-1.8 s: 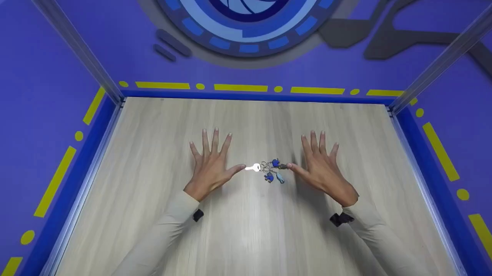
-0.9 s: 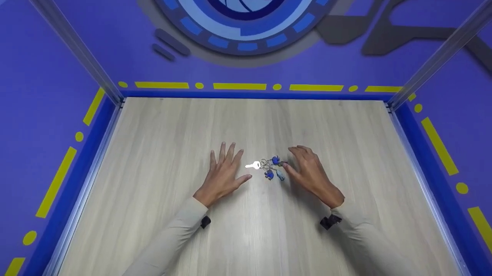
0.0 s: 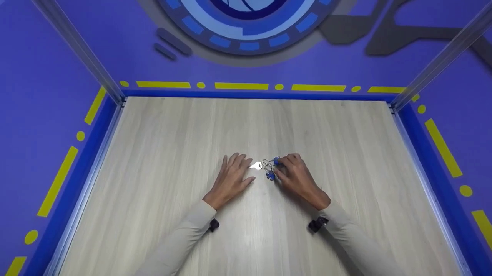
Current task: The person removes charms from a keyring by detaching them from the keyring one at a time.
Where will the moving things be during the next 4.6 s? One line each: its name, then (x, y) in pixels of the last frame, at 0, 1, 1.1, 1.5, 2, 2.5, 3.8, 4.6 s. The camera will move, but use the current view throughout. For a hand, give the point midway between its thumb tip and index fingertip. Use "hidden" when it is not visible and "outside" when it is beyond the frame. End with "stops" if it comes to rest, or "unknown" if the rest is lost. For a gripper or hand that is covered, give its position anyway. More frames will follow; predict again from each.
left hand: (255, 171) (266, 171) stops

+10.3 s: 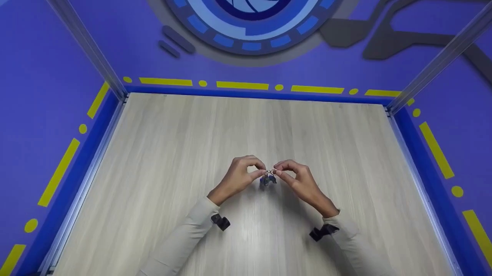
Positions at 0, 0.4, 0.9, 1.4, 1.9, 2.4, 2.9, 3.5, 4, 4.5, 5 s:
keyring with silver key and charms: (268, 178) (268, 178) (268, 180) (267, 181) (265, 180) (264, 179) (264, 179) (264, 179) (261, 178) stops
blue charm with small ring: hidden hidden hidden hidden hidden hidden hidden hidden (267, 182) (270, 178) (270, 170)
right hand: (278, 175) (279, 175) (278, 175) (277, 176) (276, 176) (277, 177) (275, 177) (275, 179) (274, 182) (277, 178) (276, 164)

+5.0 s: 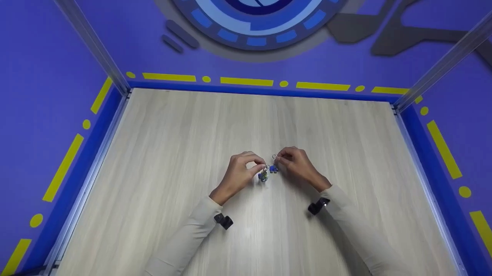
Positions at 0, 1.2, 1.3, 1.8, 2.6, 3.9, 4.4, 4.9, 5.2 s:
right hand: (280, 162) (276, 152) (276, 154) (276, 160) (273, 170) stops

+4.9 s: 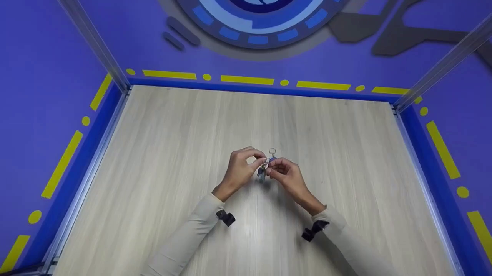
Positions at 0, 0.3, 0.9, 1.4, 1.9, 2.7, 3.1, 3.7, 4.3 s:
right hand: (270, 172) (273, 169) (275, 169) (277, 167) (277, 168) (279, 164) stops

